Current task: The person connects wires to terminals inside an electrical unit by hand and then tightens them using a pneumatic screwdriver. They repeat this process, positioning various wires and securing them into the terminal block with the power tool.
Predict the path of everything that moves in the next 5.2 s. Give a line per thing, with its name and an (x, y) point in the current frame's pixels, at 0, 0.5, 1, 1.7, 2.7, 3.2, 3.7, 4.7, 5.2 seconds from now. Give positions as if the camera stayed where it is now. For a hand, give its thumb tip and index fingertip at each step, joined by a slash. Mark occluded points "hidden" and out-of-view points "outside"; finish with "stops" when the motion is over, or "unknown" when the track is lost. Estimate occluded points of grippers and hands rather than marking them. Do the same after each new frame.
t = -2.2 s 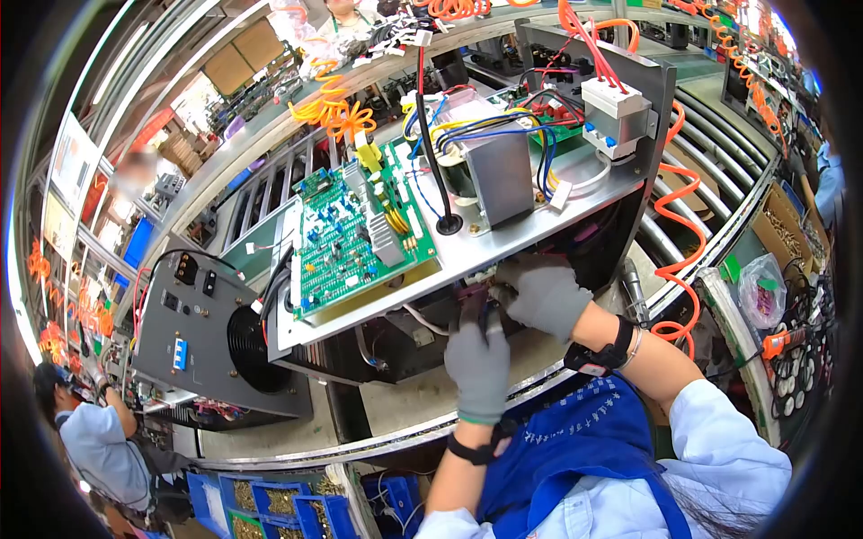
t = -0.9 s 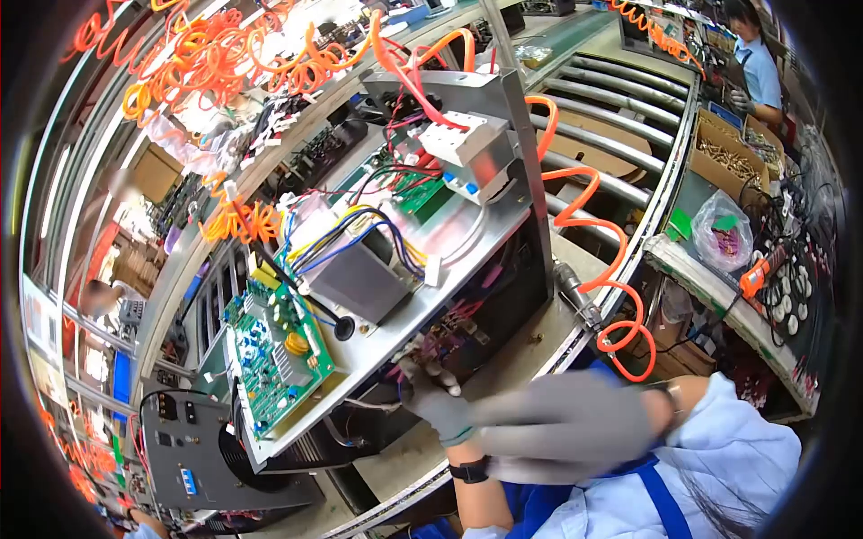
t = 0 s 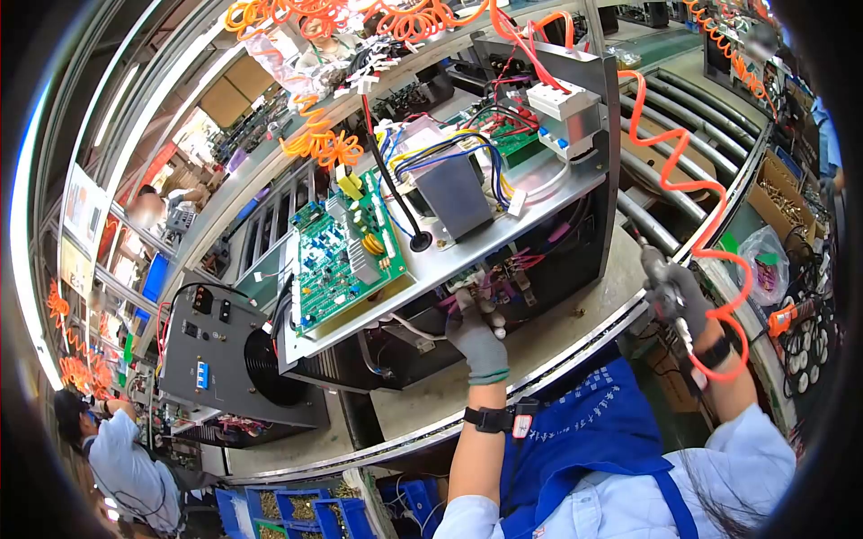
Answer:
silver pneumatic screwdriver: (669, 299) (576, 386) (553, 380) (539, 395) (545, 397) (519, 408) (523, 406) (502, 405) (534, 402)
left hand: (458, 289)/(482, 303) (461, 289)/(482, 299) (463, 289)/(482, 296) (446, 324)/(465, 302) (447, 309)/(465, 293) (450, 310)/(469, 293) (443, 309)/(469, 286) (431, 326)/(476, 287) (441, 317)/(472, 287)
right hand: (665, 268)/(654, 283) (576, 430)/(571, 353) (548, 413)/(548, 347) (544, 405)/(527, 360) (548, 381)/(519, 376) (512, 417)/(512, 364) (516, 414)/(514, 360) (481, 405)/(502, 352) (521, 391)/(510, 360)

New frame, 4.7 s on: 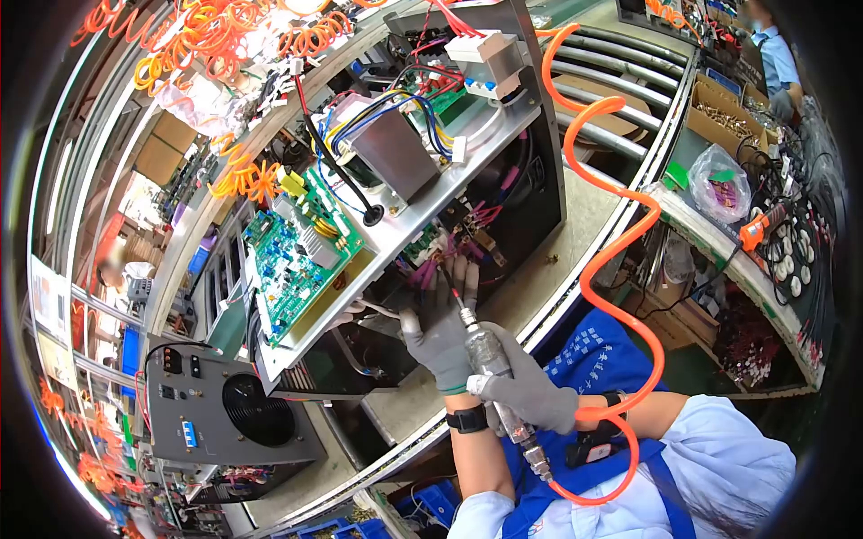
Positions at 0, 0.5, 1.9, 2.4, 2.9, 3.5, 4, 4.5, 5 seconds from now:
silver pneumatic screwdriver: (496, 377) (528, 363) (527, 354) (527, 357) (528, 348) (561, 335) (578, 311) (600, 308) (545, 314)
left hand: (399, 314)/(435, 266) (407, 303)/(431, 266) (418, 284)/(433, 269) (416, 282)/(432, 270) (416, 275)/(431, 258) (432, 286)/(437, 274) (426, 292)/(436, 277) (465, 308)/(473, 296) (561, 363)/(579, 359)
right hand: (474, 382)/(480, 323) (511, 354)/(490, 328) (517, 361)/(500, 322) (514, 363)/(501, 322) (517, 363)/(501, 314) (546, 333)/(521, 317) (566, 301)/(549, 317) (618, 303)/(560, 299) (541, 322)/(503, 289)

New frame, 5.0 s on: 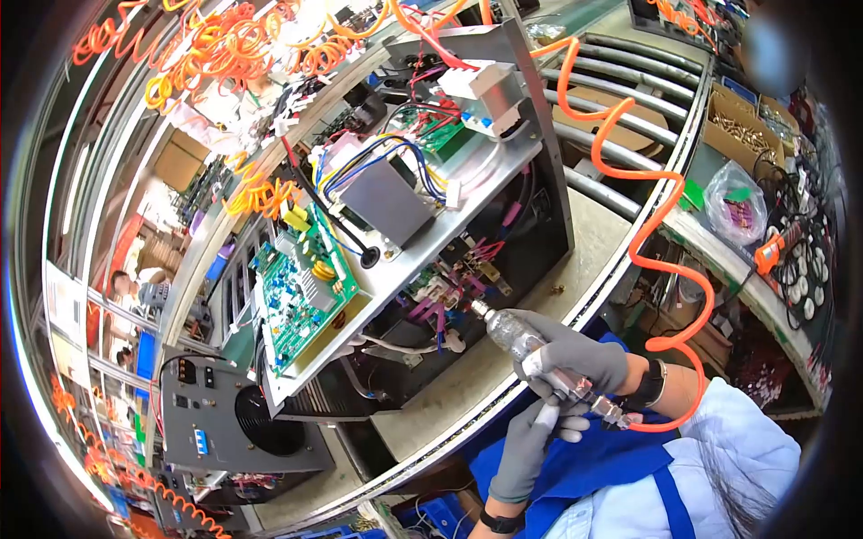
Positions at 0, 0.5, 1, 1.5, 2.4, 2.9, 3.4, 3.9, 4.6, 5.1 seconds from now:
silver pneumatic screwdriver: (538, 356) (524, 370) (528, 367) (544, 392) (493, 393) (509, 393) (554, 389) (541, 365) (546, 363) (551, 368)
left hand: (551, 404)/(572, 398) (541, 413)/(538, 399) (567, 422)/(549, 397) (551, 421)/(578, 417) (493, 431)/(520, 434) (509, 432)/(531, 429) (557, 419)/(573, 411) (553, 397)/(559, 385) (554, 392)/(559, 388) (554, 400)/(565, 398)
right hand: (529, 370)/(497, 329) (521, 374)/(484, 340) (522, 364)/(491, 332) (529, 408)/(499, 371) (482, 374)/(468, 395) (495, 386)/(468, 374) (537, 392)/(525, 354) (530, 361)/(513, 332) (542, 350)/(512, 342) (546, 353)/(520, 346)

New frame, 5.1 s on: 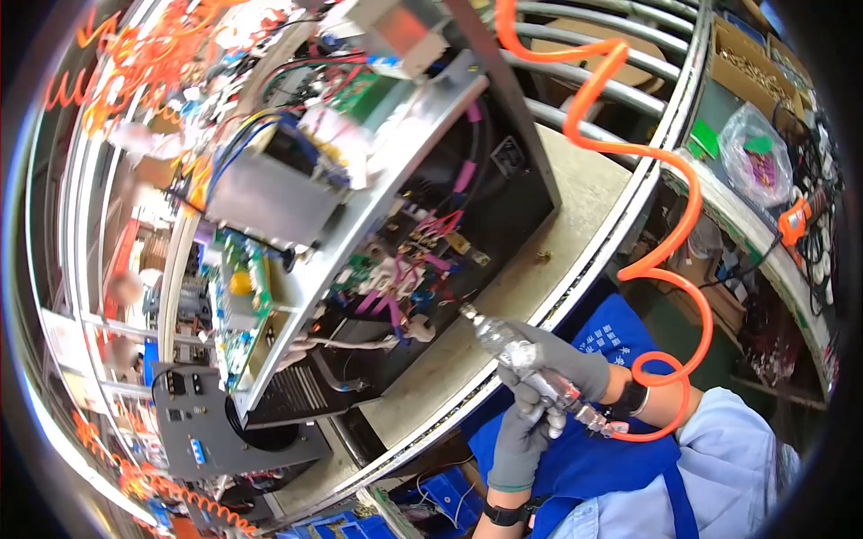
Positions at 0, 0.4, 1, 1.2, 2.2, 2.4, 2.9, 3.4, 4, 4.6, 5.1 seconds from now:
silver pneumatic screwdriver: (529, 367) (523, 395) (493, 387) (491, 392) (495, 387) (491, 385) (478, 399) (489, 385) (478, 407) (529, 421) (582, 413)
left hand: (535, 401)/(549, 398) (534, 427)/(554, 420) (509, 416)/(528, 411) (509, 420)/(528, 415) (515, 416)/(531, 410) (524, 414)/(537, 401) (489, 430)/(510, 430) (510, 406)/(526, 401) (489, 431)/(509, 430) (541, 438)/(538, 425) (408, 333)/(361, 317)
right hand: (516, 359)/(489, 342) (498, 411)/(481, 361) (462, 394)/(452, 354) (463, 397)/(457, 376) (461, 404)/(461, 342) (457, 406)/(451, 346) (465, 379)/(463, 404) (460, 401)/(457, 343) (456, 392)/(454, 413) (500, 443)/(482, 405) (586, 439)/(544, 376)

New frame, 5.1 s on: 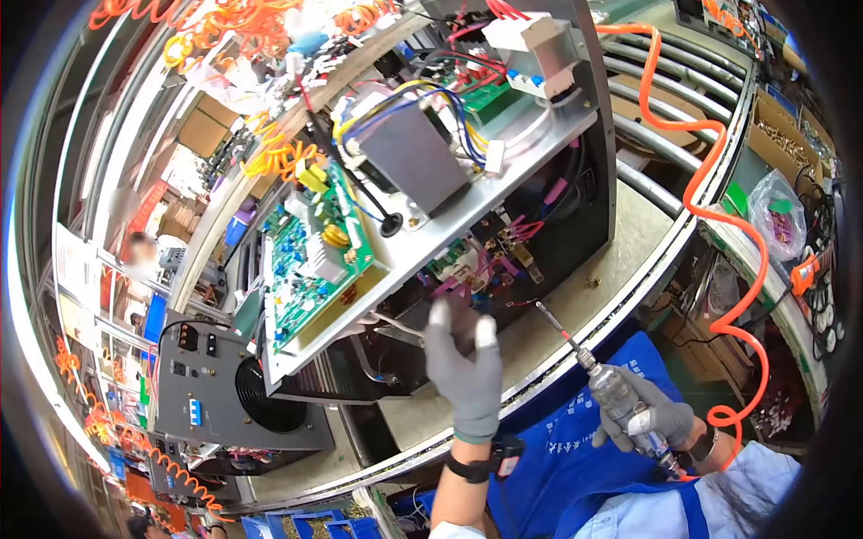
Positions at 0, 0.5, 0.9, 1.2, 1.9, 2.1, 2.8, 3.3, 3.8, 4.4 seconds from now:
silver pneumatic screwdriver: (627, 410) (629, 400) (620, 397) (618, 400) (629, 388) (629, 390) (623, 405) (634, 418) (636, 413) (622, 391)
left hand: (483, 320)/(442, 297) (466, 306)/(438, 274) (462, 292)/(443, 270) (462, 295)/(452, 297) (438, 266)/(430, 254) (434, 265)/(427, 257) (438, 264)/(430, 250) (436, 271)/(429, 257) (438, 268)/(430, 251) (475, 280)/(427, 244)
right hand: (634, 429)/(593, 379) (636, 417)/(596, 373) (628, 414)/(584, 369) (626, 415)/(582, 375) (635, 399)/(589, 366) (633, 403)/(590, 366) (632, 414)/(587, 383) (646, 435)/(594, 396) (644, 426)/(594, 393) (637, 396)/(589, 376)

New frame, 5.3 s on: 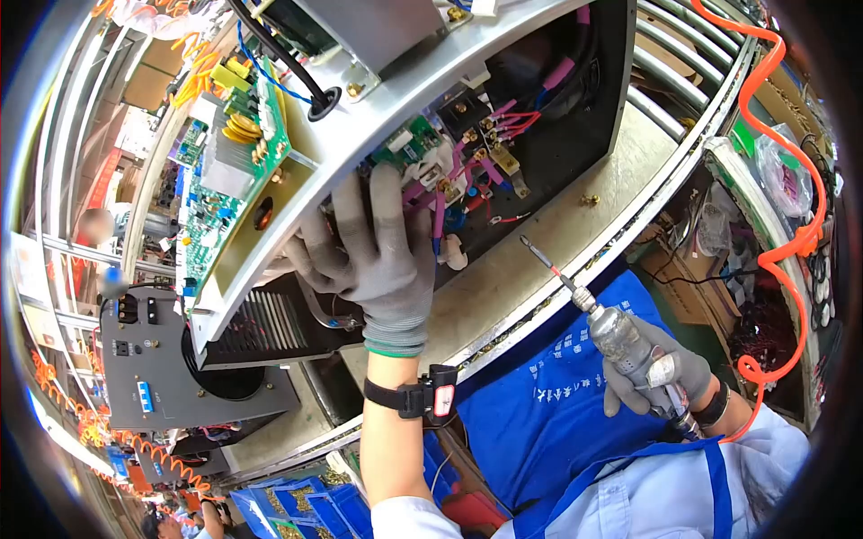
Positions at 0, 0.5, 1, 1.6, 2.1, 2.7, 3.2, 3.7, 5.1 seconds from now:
silver pneumatic screwdriver: (639, 361) (648, 367) (642, 343) (622, 331) (607, 326) (626, 312) (679, 340) (686, 347) (656, 386)
left hand: (410, 199)/(362, 163) (424, 195)/(393, 115) (423, 192)/(392, 119) (422, 192)/(392, 126) (422, 193)/(392, 123) (420, 200)/(392, 116) (545, 303)/(539, 278) (542, 220)/(528, 218) (497, 240)/(519, 239)
right hand: (659, 370)/(603, 341) (673, 385)/(607, 347) (660, 370)/(589, 309) (632, 355)/(562, 293) (614, 348)/(552, 283) (622, 342)/(585, 247) (689, 334)/(644, 313) (700, 348)/(654, 319) (654, 419)/(619, 336)

